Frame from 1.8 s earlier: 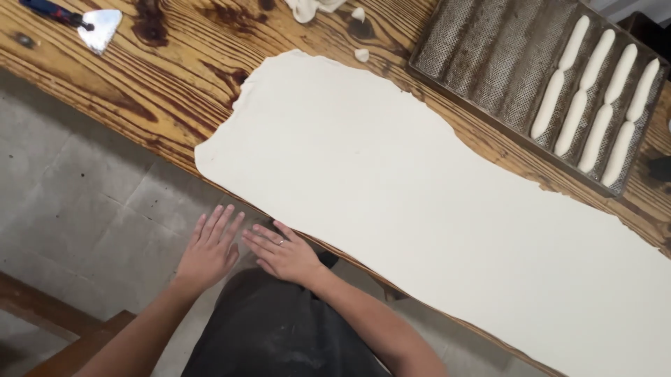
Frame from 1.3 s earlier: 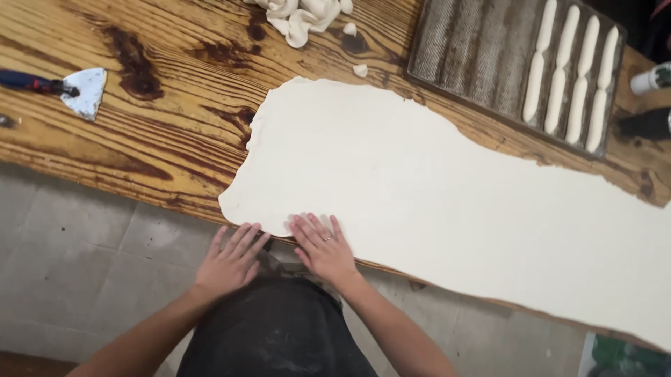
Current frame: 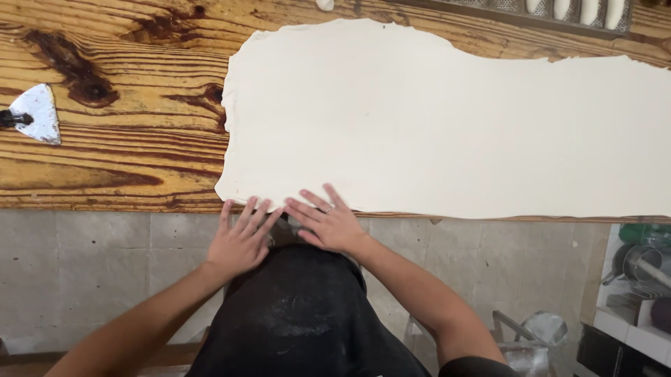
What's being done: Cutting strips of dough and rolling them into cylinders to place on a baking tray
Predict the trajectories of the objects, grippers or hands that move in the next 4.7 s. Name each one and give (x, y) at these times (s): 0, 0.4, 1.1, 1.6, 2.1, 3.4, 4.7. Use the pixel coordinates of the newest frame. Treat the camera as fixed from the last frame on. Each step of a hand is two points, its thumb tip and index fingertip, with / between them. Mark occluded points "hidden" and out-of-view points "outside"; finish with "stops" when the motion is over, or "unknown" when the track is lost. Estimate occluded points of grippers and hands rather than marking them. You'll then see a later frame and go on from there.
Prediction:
large white dough sheet: (472, 136) (469, 130) (496, 133) (490, 134) (484, 134) (468, 116) (591, 125)
left hand: (265, 241)/(282, 211) (272, 231)/(274, 197) (285, 187)/(293, 155) (337, 199)/(339, 165) (404, 215)/(413, 182) (499, 206)/(510, 177) (560, 202)/(560, 172)
right hand: (296, 233)/(283, 208) (323, 220)/(318, 191) (382, 179)/(393, 143) (420, 179)/(430, 148) (435, 213)/(445, 182) (503, 205)/(504, 178) (594, 176)/(607, 153)

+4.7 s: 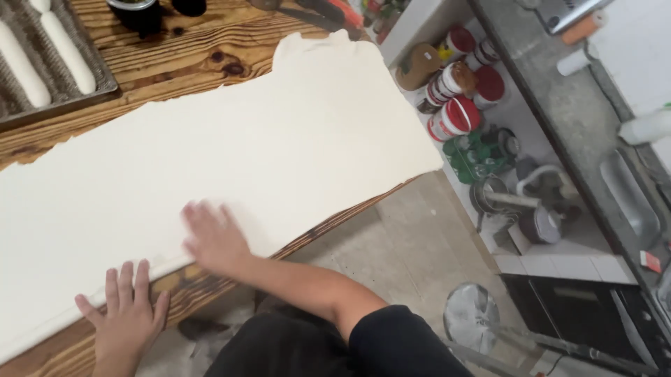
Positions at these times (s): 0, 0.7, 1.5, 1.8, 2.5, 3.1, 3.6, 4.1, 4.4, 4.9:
large white dough sheet: (126, 199) (39, 246) (134, 209) (226, 173) (223, 165) (259, 133) (277, 118) (265, 122) (272, 116) (267, 122)
left hand: (168, 295)/(144, 263) (224, 267)/(205, 240) (276, 230)/(265, 205) (301, 212)/(288, 185) (322, 188)/(305, 163) (356, 192)/(350, 166) (377, 171)/(362, 148) (394, 173)/(385, 148) (399, 164)/(393, 138) (406, 167)/(401, 139)
right hand: (187, 242)/(184, 210) (242, 252)/(230, 228) (287, 224)/(281, 202) (297, 198)/(289, 176) (324, 170)/(321, 138) (360, 194)/(353, 168) (384, 144)/(386, 120) (408, 140)/(406, 121) (418, 125)/(418, 106) (423, 123)/(417, 109)

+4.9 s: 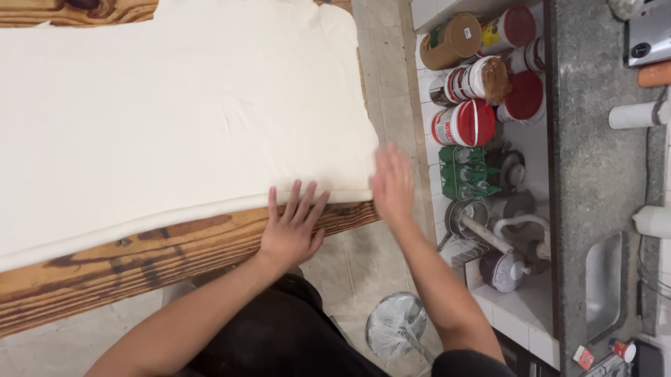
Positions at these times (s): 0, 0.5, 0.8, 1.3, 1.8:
large white dough sheet: (121, 120) (102, 129) (7, 162) outside outside
left hand: (322, 233)/(327, 194) (287, 227)/(287, 187) (192, 256)/(180, 220) (148, 266)/(125, 231) outside
right hand: (373, 175)/(376, 150) (346, 192)/(340, 168) (335, 203)/(331, 180) (262, 232)/(252, 204) (136, 270)/(114, 241)

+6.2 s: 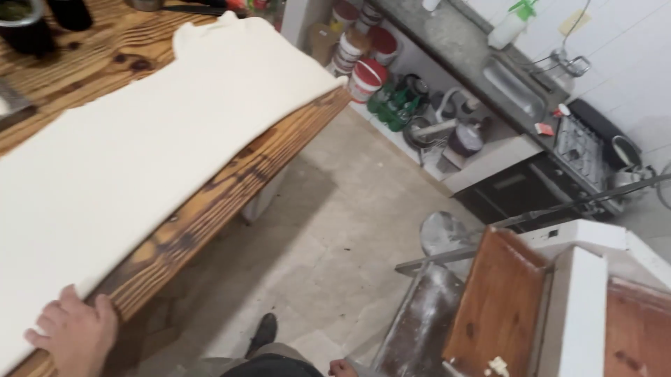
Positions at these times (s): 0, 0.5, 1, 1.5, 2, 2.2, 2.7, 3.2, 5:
large white dough sheet: (89, 188) (135, 158) (138, 145) (172, 134) (178, 129) (161, 144) (168, 128) (59, 244) (59, 244)
black-handled kitchen knife: (196, 9) (196, 9) (196, 9) (196, 9) (196, 9) (196, 9) (196, 9) (196, 9) (174, 123)
left hand: (101, 299)/(67, 289) (212, 190)/(195, 189) (298, 122)/(287, 115) (352, 97)/(338, 89) (338, 103)/(334, 92) (344, 106)/(336, 86) (343, 85)/(331, 67) (294, 211)/(270, 221) (95, 358)/outside

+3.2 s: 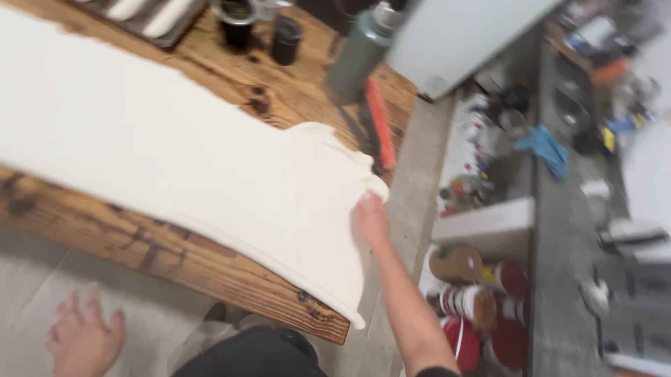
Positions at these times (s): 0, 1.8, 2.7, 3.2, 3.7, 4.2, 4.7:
black-handled kitchen knife: (359, 136) (166, 142) outside outside outside outside (34, 150)
left hand: (120, 316)/(92, 289) outside outside outside outside unknown
right hand: (359, 204)/(364, 192) (164, 172)/(167, 171) outside outside outside outside (81, 156)/(51, 148)

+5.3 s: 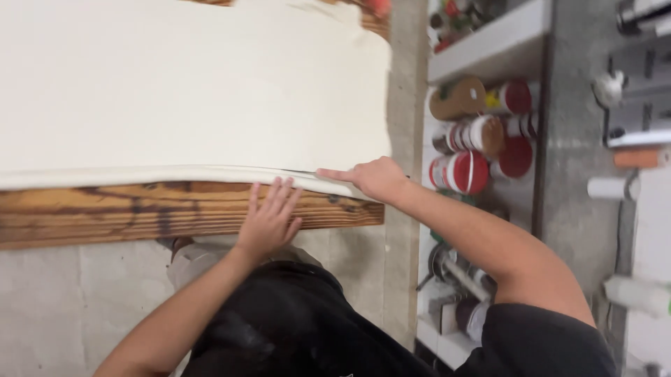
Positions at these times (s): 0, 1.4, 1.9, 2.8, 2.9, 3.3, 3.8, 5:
black-handled kitchen knife: (309, 173) (397, 140) (389, 188) (396, 171) (397, 170) (427, 171) (416, 192) outside
small white dough piece: hidden hidden (399, 185) (388, 192) (390, 188) (410, 185) (405, 223) outside
left hand: (303, 218)/(302, 188) (358, 214)/(367, 196) (359, 212)/(366, 195) (362, 215)/(383, 193) (362, 213)/(383, 192) (362, 214)/(383, 192) (369, 199)/(389, 192) outside
right hand: (355, 178)/(318, 171) (397, 169)/(397, 138) (389, 215)/(392, 183) (375, 204)/(402, 167) (381, 193)/(402, 167) (424, 178)/(421, 167) (437, 218)/(410, 182) outside

